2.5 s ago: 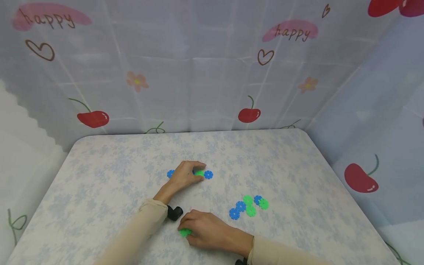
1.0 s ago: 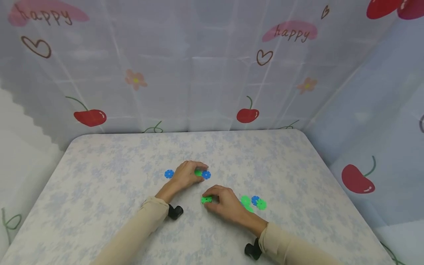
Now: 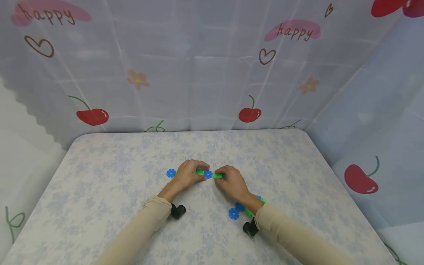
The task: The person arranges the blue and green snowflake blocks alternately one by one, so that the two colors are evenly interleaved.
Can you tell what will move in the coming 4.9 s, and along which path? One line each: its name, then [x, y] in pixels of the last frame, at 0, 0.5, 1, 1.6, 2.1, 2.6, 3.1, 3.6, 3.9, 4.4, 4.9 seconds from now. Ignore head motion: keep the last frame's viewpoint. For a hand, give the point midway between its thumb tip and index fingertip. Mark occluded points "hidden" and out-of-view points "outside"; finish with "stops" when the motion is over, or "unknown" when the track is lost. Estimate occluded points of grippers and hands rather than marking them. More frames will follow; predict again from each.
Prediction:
blue snowflake block: [234, 213] [234, 213] [234, 213] [234, 213] [234, 213] [234, 215] [233, 215] [233, 216] [232, 207] [231, 184] [229, 176]
left hand: [210, 173] [210, 173] [210, 173] [211, 173] [218, 172] [221, 173] stops
right hand: [216, 176] [216, 174] [216, 174] [223, 199] [229, 215] [231, 217] [232, 217] [231, 216] [228, 207] [228, 183] [227, 175]

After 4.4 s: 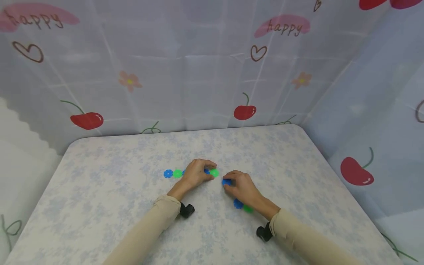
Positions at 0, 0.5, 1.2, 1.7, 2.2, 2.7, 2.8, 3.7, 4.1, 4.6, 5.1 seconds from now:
blue snowflake block: [227, 182] [225, 174] stops
green snowflake block: [246, 196] [246, 196] [246, 196] [246, 196] [246, 196] [246, 196] [246, 196] [246, 197] [246, 197] [244, 193] [238, 181]
left hand: [217, 171] [217, 172] [217, 171] [218, 172] [217, 172] [218, 172] [219, 172] [226, 171] stops
right hand: [225, 181] [223, 174] [222, 173] [222, 173] [226, 173] [238, 192] [242, 196] [244, 198] [244, 198] [243, 193] [236, 181]

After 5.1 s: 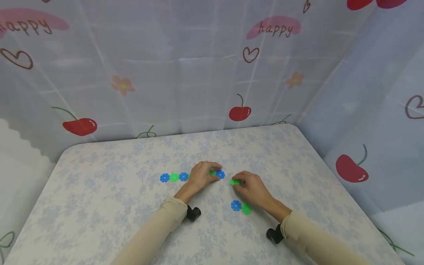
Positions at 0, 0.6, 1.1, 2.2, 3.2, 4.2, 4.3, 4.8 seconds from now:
green snowflake block: [235, 182] [230, 173] stops
left hand: [222, 172] [222, 172] [222, 172] [222, 172] [228, 171] [233, 172] stops
right hand: [233, 182] [230, 173] [228, 173] [229, 173] [236, 207] [234, 207] [235, 207] [234, 203]

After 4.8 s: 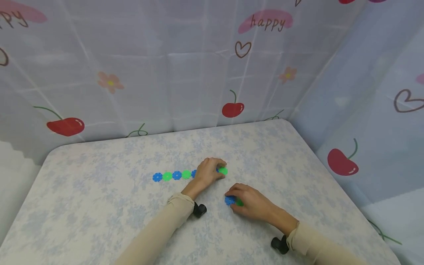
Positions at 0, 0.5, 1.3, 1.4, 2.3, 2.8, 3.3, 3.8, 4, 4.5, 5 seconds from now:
blue snowflake block: [230, 200] [231, 188] [233, 171] stops
right hand: [229, 201] [231, 188] [233, 171] [233, 170] [233, 170] [246, 183] [253, 197] stops

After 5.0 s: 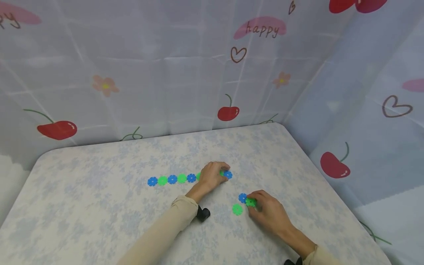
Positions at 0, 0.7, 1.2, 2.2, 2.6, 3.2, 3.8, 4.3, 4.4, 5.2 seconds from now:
green snowflake block: [251, 202] [243, 183] [238, 175] stops
blue snowflake block: [243, 198] [243, 198] [243, 198] [243, 198] [243, 198] [244, 198] [247, 200] [252, 189] [253, 185] [246, 174]
right hand: [250, 203] [242, 184] [237, 174] [237, 173] [246, 187] [244, 197] [245, 201] [250, 190] [251, 185] [246, 173]

